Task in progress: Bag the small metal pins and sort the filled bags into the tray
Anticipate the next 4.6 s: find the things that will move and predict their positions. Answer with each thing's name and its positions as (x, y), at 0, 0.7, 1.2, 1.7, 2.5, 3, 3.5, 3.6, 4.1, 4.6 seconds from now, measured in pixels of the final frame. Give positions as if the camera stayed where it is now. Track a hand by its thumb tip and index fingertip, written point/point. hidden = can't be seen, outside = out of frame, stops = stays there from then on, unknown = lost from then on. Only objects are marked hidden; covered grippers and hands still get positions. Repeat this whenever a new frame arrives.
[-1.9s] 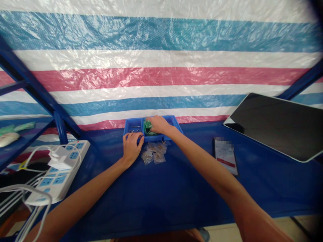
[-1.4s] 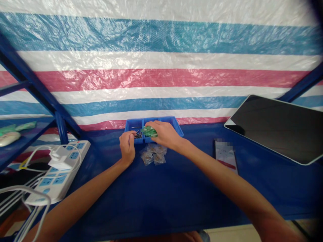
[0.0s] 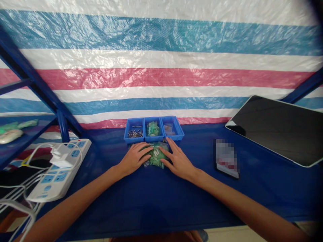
small clear plastic bag: (170, 129) (170, 129) (170, 129) (168, 129) (169, 129) (164, 122) (155, 124) hidden hidden hidden
left hand: (149, 158)/(154, 150) (149, 162)/(152, 154) (153, 166)/(155, 151) (152, 156)/(155, 149) (156, 164)/(156, 149) (148, 153)/(150, 144) (151, 159)/(157, 151) (152, 161)/(159, 153) (154, 163)/(160, 154) (154, 163)/(161, 156)
right hand: (164, 160)/(160, 148) (162, 160)/(161, 148) (163, 152)/(161, 145) (171, 133)/(166, 126) (169, 133)/(167, 130) (163, 126)/(164, 123) (153, 125)/(154, 122) (151, 127)/(151, 121) (153, 136)/(147, 128) (152, 136)/(147, 128)

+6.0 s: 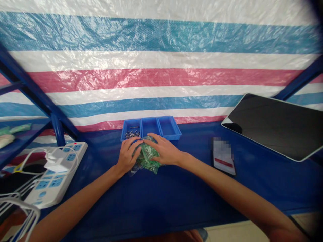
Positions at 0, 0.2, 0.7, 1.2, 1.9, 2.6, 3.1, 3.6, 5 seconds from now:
blue plastic tray: (131, 130) (131, 130) (131, 130) (132, 130) (126, 128) (146, 132) (150, 129) (149, 129) (152, 126)
bunch of small metal pins: (132, 134) (132, 134) (132, 134) (134, 134) (127, 133) (147, 140) (154, 141) (151, 153) (151, 153)
bunch of small green bags: (150, 162) (150, 163) (153, 159) (148, 156) (147, 154) (160, 167) stops
left hand: (140, 149)/(143, 142) (143, 151)/(147, 144) (147, 156)/(152, 149) (131, 134)/(130, 128) (118, 131)/(118, 123) (138, 137)/(138, 132) (159, 157)/(145, 137) unknown
right hand: (152, 160)/(143, 141) (155, 166)/(150, 143) (161, 160)/(157, 146) (160, 158)/(157, 144) (157, 187)/(146, 164) (156, 133)/(156, 123) (157, 134)/(159, 119) (153, 139)/(157, 119) (156, 135)/(161, 116)

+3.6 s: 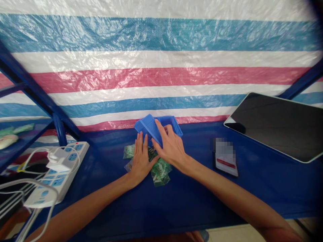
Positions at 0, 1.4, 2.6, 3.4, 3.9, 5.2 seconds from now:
blue plastic tray: (150, 130) (152, 126) (133, 130) stops
bunch of small metal pins: (152, 151) (152, 151) (145, 161) (149, 157) stops
bunch of small green bags: (160, 169) (160, 169) (160, 169) (158, 170) (156, 167) (156, 162)
right hand: (154, 139)/(157, 119) (156, 135)/(162, 116) (147, 155)/(145, 149) (157, 171)/(155, 148) (158, 184)/(155, 154) (157, 174)/(155, 149)

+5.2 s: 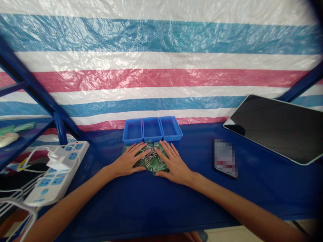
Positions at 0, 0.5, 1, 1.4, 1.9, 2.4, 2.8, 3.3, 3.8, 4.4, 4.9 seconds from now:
bunch of small metal pins: (148, 159) (147, 157) (147, 157) (149, 155) (148, 156) (144, 160) stops
left hand: (146, 169)/(151, 150) (141, 154)/(146, 144) (140, 142)/(142, 136) (147, 154)/(148, 150) (143, 168)/(151, 155) (137, 182)/(147, 156) (144, 175)/(152, 157) (137, 174)/(144, 155) (145, 172)/(150, 152) stops
right hand: (157, 174)/(155, 149) (163, 149)/(164, 136) (162, 147)/(160, 137) (158, 156)/(155, 153) (159, 176)/(153, 157) (166, 175)/(163, 152) (161, 175)/(160, 152) (163, 173)/(157, 152) (162, 174)/(157, 153) (162, 170)/(159, 150) (161, 171)/(157, 152)

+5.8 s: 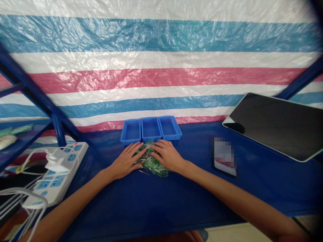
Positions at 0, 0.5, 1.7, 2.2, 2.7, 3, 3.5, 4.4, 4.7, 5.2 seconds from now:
small green zip bag: hidden (150, 141) (149, 135) (149, 138) (146, 142) (147, 143) (147, 143) (147, 142) stops
left hand: (143, 167)/(147, 150) (141, 178)/(147, 158) (138, 146)/(143, 141) (137, 144)/(143, 136) (143, 146)/(145, 143) (145, 148)/(145, 147) (144, 148)/(144, 148) (143, 146)/(142, 139) (142, 145)/(141, 142) (140, 147)/(146, 142)
right hand: (152, 154)/(149, 147) (157, 148)/(152, 143) (162, 139)/(153, 135) (155, 136)/(154, 135) (153, 141)/(152, 139) (155, 143)/(154, 143) (155, 145)/(154, 145) (154, 144)/(152, 144) (153, 145)/(152, 140) (157, 143)/(153, 139)

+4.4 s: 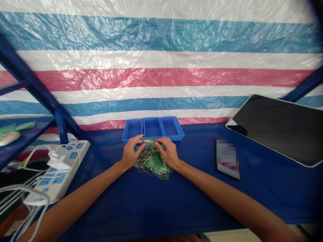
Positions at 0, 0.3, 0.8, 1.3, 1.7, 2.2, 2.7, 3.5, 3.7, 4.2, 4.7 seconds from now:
left hand: (145, 145)/(144, 138) (144, 145)/(143, 141) (142, 146)/(148, 141) (144, 145)/(146, 142) (146, 147)/(146, 144) (142, 147)/(146, 146) (145, 149)/(148, 144) (142, 146)/(145, 144) (145, 147)/(146, 144) (146, 147)/(146, 147) (142, 146)/(146, 144)

